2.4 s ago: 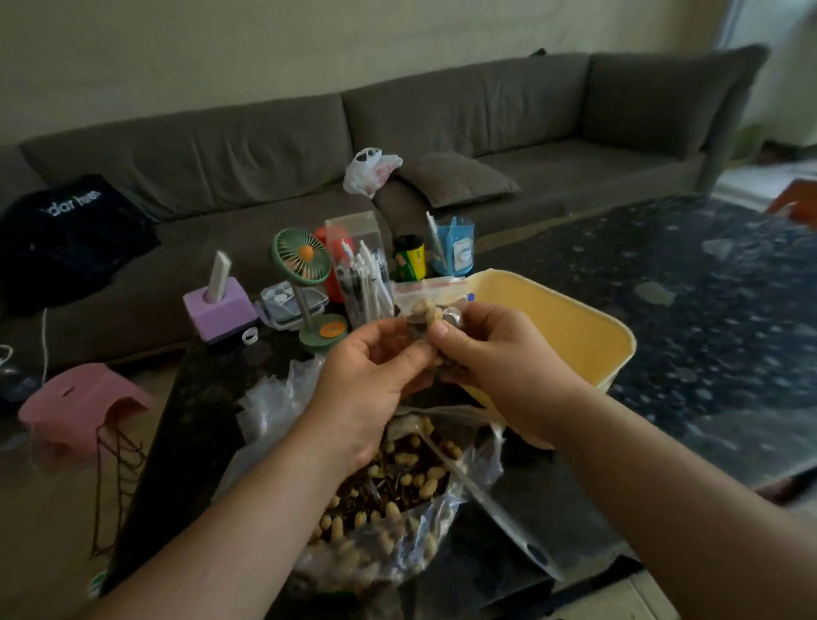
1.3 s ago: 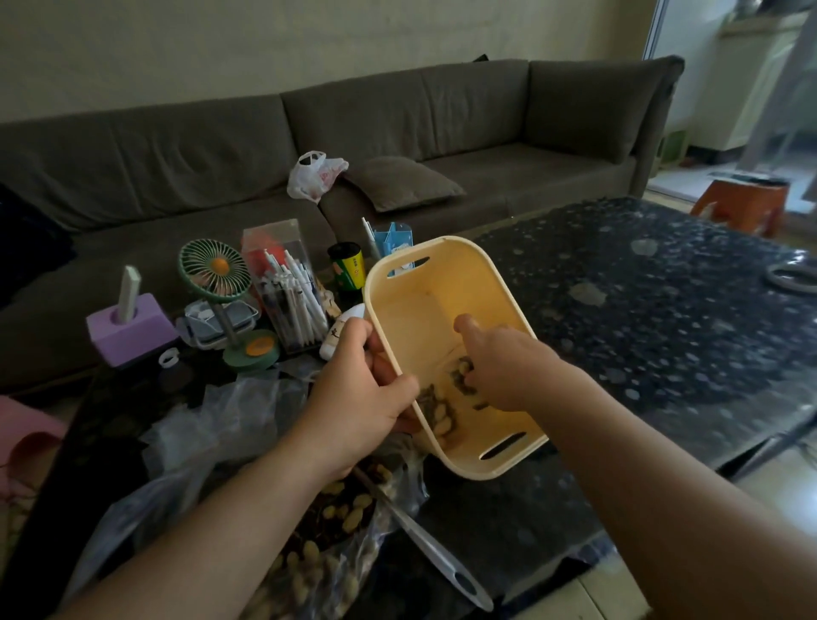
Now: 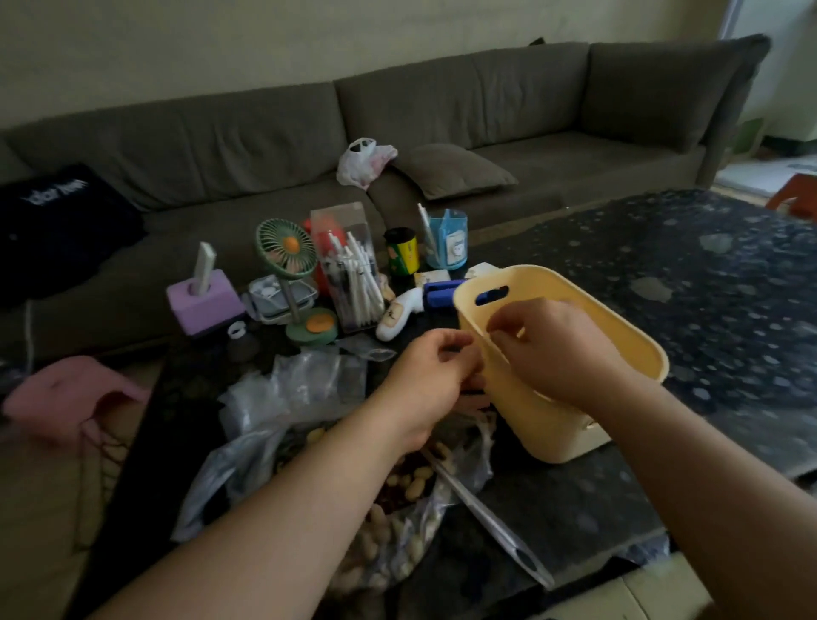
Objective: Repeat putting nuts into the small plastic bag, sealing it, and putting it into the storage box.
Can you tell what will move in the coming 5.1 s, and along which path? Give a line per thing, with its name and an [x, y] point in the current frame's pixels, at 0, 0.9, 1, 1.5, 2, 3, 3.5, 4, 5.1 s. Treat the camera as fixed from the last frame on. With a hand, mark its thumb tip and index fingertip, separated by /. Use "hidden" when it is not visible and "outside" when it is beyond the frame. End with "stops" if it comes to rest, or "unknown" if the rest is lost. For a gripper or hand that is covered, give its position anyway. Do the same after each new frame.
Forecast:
yellow plastic storage box: [562, 364] [515, 363] stops
small clear zip bag: hidden [259, 396] [246, 394] [265, 409] [284, 449] [305, 452] [304, 486] [335, 558] [283, 494]
long metal spoon: [481, 509] [481, 509] [481, 509] [481, 509] [481, 509] [481, 509] [466, 500] [378, 390] [321, 463]
left hand: [473, 344]/[476, 340] [220, 386]/[222, 396] [222, 376]/[219, 391] [259, 413]/[251, 418] [307, 495]/[289, 380] [338, 480]/[316, 400] [335, 515]/[324, 458] [356, 612]/[364, 545] [315, 499]/[306, 473]
right hand: [495, 326]/[482, 325] [297, 394]/[287, 390] [269, 384]/[268, 380] [275, 423]/[269, 427] [306, 459]/[295, 421] [330, 412]/[321, 394] [435, 455]/[403, 459] [355, 421]/[345, 432] [327, 498]/[354, 521]

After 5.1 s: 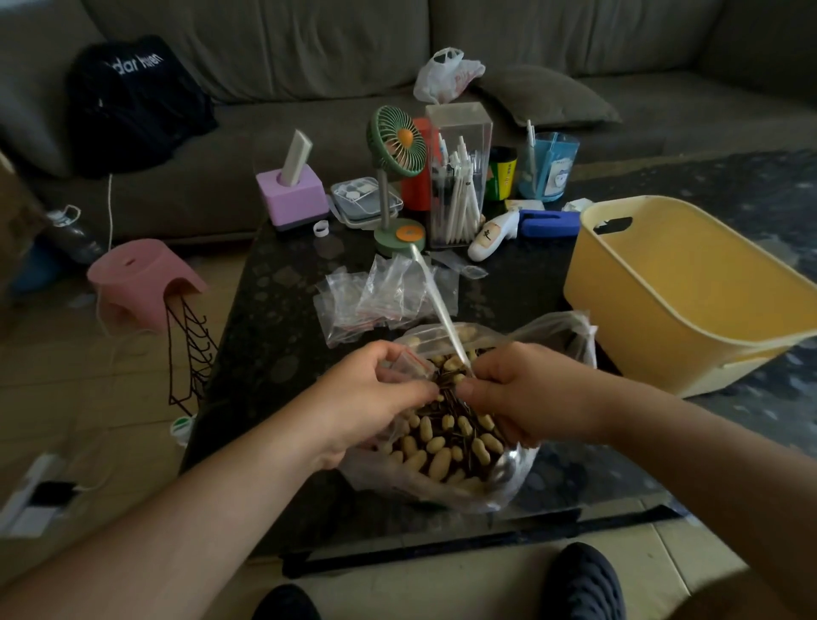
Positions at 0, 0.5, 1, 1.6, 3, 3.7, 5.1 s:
small clear zip bag: [406, 375] [404, 374] [404, 377] [393, 358] [448, 353] [440, 345] [395, 322]
long metal spoon: [458, 349] [482, 317] [464, 328] [488, 321] [532, 241] [528, 261] [480, 306]
left hand: [440, 383]/[426, 361] [444, 370]/[428, 344] [443, 366]/[428, 345] [421, 349]/[415, 345] [486, 374]/[455, 328] [470, 365]/[445, 323] [422, 309]/[394, 302]
right hand: [455, 383]/[480, 410] [463, 320]/[476, 355] [445, 349]/[451, 376] [459, 346]/[456, 361] [488, 283]/[496, 307] [490, 280]/[489, 301] [450, 327]/[445, 340]

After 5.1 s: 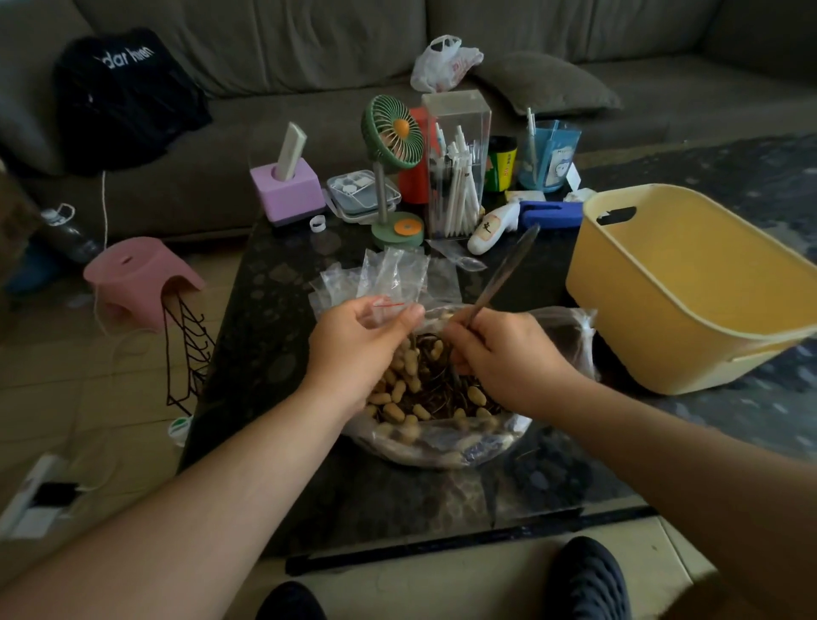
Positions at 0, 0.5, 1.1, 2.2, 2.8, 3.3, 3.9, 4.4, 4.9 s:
small clear zip bag: [393, 320] [407, 333] [431, 352] [432, 345] [422, 334] [411, 330] [412, 325] [431, 325] [440, 325]
long metal spoon: [480, 304] [518, 281] [577, 223] [482, 292] [536, 246] [523, 339] [509, 425] [504, 433] [504, 433]
left hand: [421, 305]/[393, 298] [439, 347]/[408, 302] [466, 367]/[438, 315] [463, 359]/[433, 323] [449, 346]/[437, 322] [405, 297]/[421, 297] [395, 294]/[424, 299] [435, 339]/[437, 315] [465, 336]/[456, 299]
right hand: [449, 324]/[445, 337] [493, 300]/[486, 321] [522, 258]/[515, 283] [466, 295]/[468, 305] [501, 276]/[502, 287] [486, 336]/[466, 321] [521, 368]/[462, 353] [468, 312]/[457, 304] [466, 286]/[465, 305]

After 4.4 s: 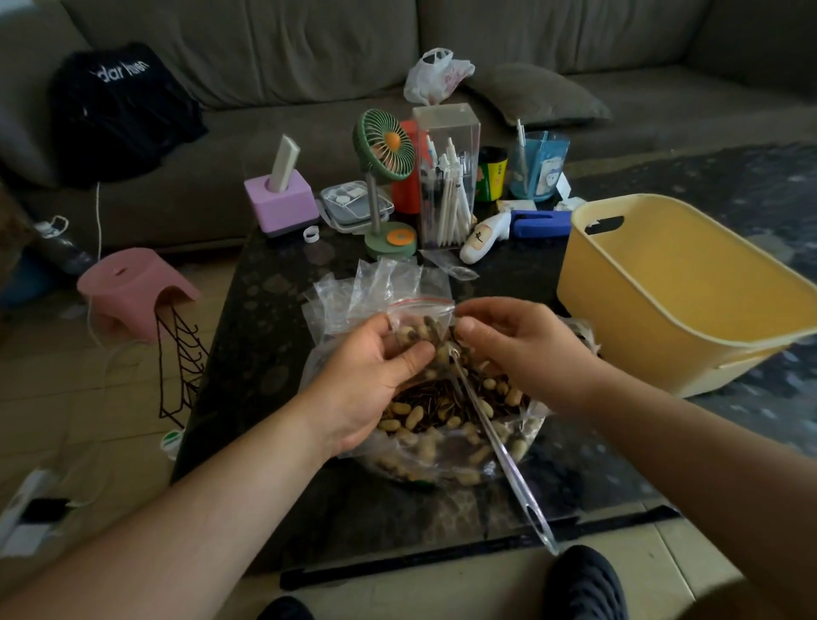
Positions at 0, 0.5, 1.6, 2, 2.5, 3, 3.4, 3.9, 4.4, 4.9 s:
small clear zip bag: [423, 335] [431, 335] [432, 325] [431, 326] [437, 332] stops
left hand: [426, 349]/[429, 325] [455, 346]/[446, 309] [401, 296]/[412, 297] [400, 299]/[413, 301] [411, 303]/[422, 305] [415, 309]/[424, 306] [414, 305]/[422, 303] [418, 302]/[427, 303] [421, 308]/[431, 306] [422, 309]/[436, 306]
right hand: [458, 322]/[448, 314] [456, 296]/[455, 315] [466, 306]/[457, 309] [466, 301]/[466, 307] [462, 304]/[461, 311] [465, 309]/[462, 311] [465, 307]/[462, 309] [459, 307]/[457, 311] [453, 314]/[450, 312] [447, 308]/[445, 307]

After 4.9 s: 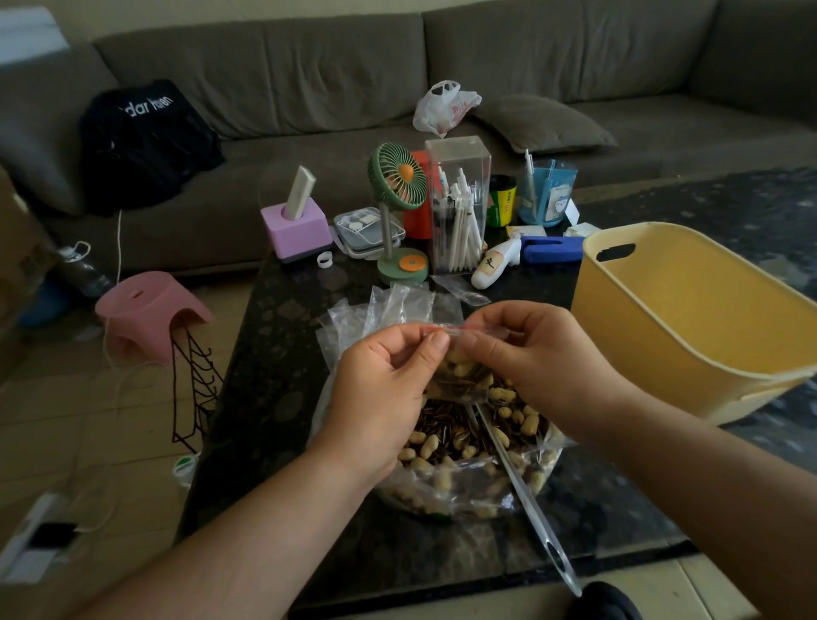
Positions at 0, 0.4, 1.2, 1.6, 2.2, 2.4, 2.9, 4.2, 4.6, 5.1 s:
small clear zip bag: [458, 363] [457, 363] [455, 366] [456, 369] [455, 372] [450, 368] [454, 376] [456, 375] [459, 375] [467, 379]
left hand: [439, 339]/[453, 337] [435, 336]/[445, 331] [432, 338]/[446, 339] [433, 338]/[449, 337] [442, 339]/[450, 332] [436, 335]/[444, 332] [445, 350]/[446, 340] [441, 347]/[450, 345] [447, 348]/[458, 346] [451, 352]/[459, 346]

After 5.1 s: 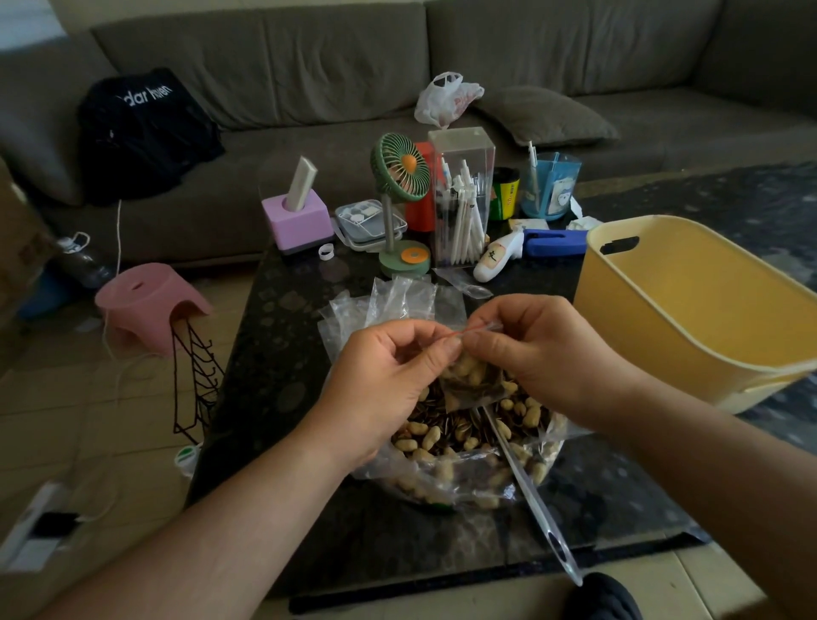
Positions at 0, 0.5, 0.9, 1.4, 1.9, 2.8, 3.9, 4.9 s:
small clear zip bag: [471, 369] [469, 368] [469, 368] [464, 362] [469, 366] [465, 361] [423, 327] [452, 374]
left hand: [455, 343]/[463, 337] [452, 338]/[457, 334] [447, 347]/[454, 340] [442, 342]/[451, 342] [451, 345]/[458, 336] [446, 336]/[472, 337] [424, 327]/[421, 285] [457, 356]/[449, 330]
right hand: [466, 339]/[465, 342] [467, 338]/[465, 341] [465, 343]/[463, 346] [463, 345]/[461, 339] [464, 345]/[464, 343] [475, 326]/[477, 335] [466, 326]/[448, 320] [454, 340]/[447, 351]

